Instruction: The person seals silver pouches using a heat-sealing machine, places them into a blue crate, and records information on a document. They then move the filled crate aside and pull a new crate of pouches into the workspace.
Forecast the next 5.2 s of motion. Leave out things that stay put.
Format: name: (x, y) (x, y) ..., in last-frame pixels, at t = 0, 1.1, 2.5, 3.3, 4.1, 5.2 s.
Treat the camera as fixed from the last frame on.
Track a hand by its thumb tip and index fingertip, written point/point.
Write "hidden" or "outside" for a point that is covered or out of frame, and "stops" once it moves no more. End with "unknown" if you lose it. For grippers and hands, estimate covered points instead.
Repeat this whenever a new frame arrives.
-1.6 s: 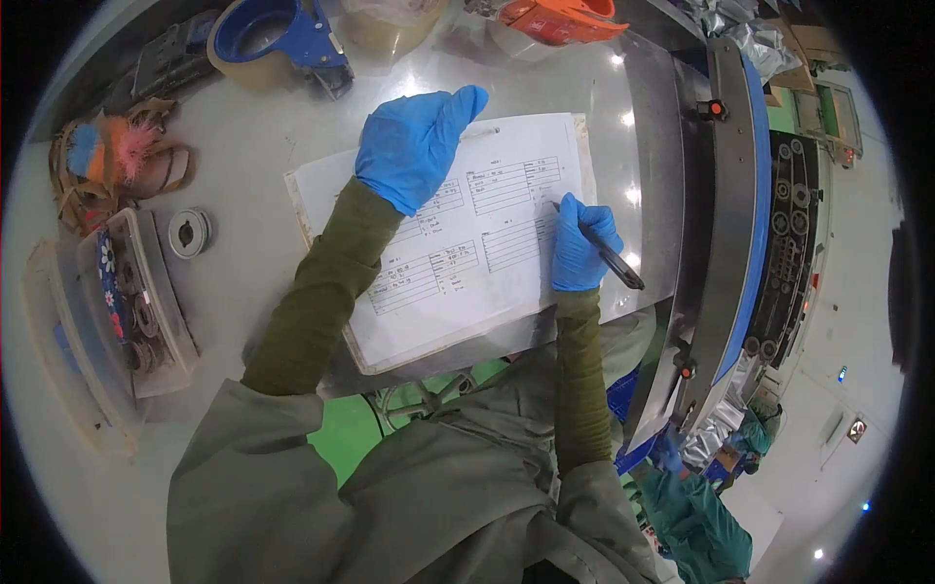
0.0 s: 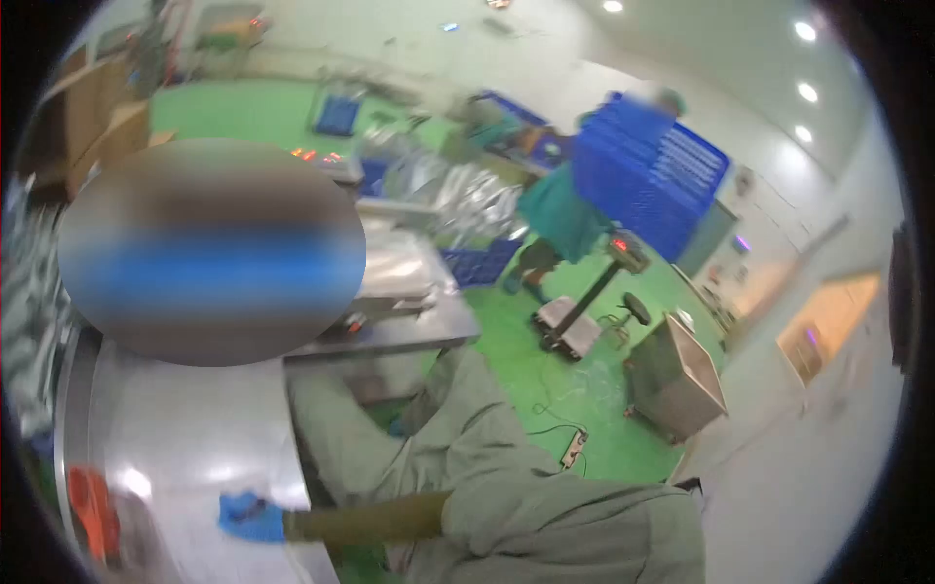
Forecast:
black pen: hidden (238, 513) (233, 491) (208, 543) stops
wheeled metal stool: outside outside outside hidden hidden (414, 509)

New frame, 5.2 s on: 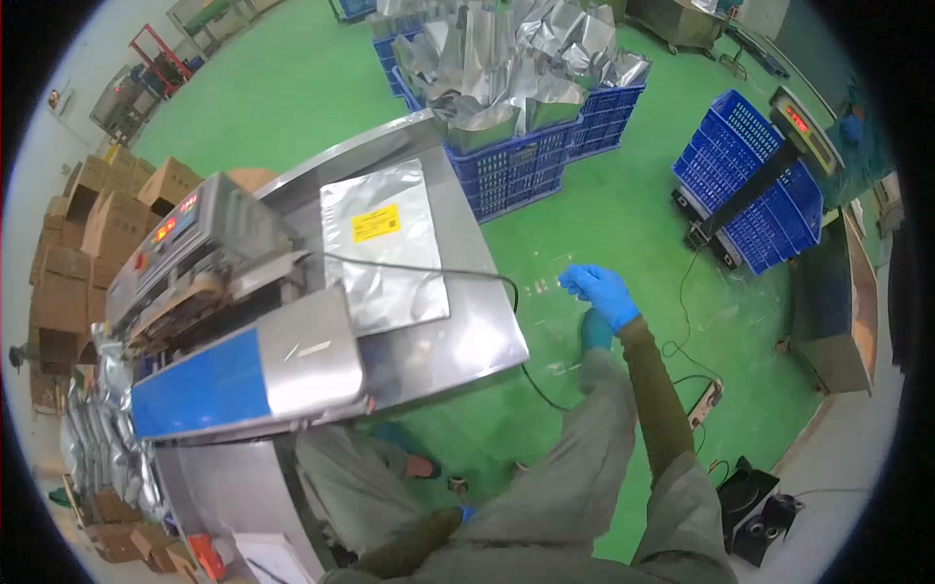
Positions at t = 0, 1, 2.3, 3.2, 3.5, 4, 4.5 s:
blue crate of silver pouches: (489, 124) (489, 105) (552, 201) (602, 196) (612, 225) (638, 269) (676, 302)
wheeled metal stool: (470, 504) (613, 453) (643, 448) (628, 442) (615, 454) (577, 516) (583, 529)
left hand: (492, 510)/(480, 519) (620, 415)/(614, 434) (675, 410)/(659, 430) (664, 436)/(644, 451) (652, 447)/(630, 465) (615, 515)/(589, 525) (602, 525)/(575, 532)
right hand: (577, 269)/(567, 279) (503, 155)/(510, 148) (542, 180)/(544, 177) (608, 298)/(604, 293) (619, 339)/(616, 331) (619, 335)/(615, 324) (633, 350)/(635, 329)

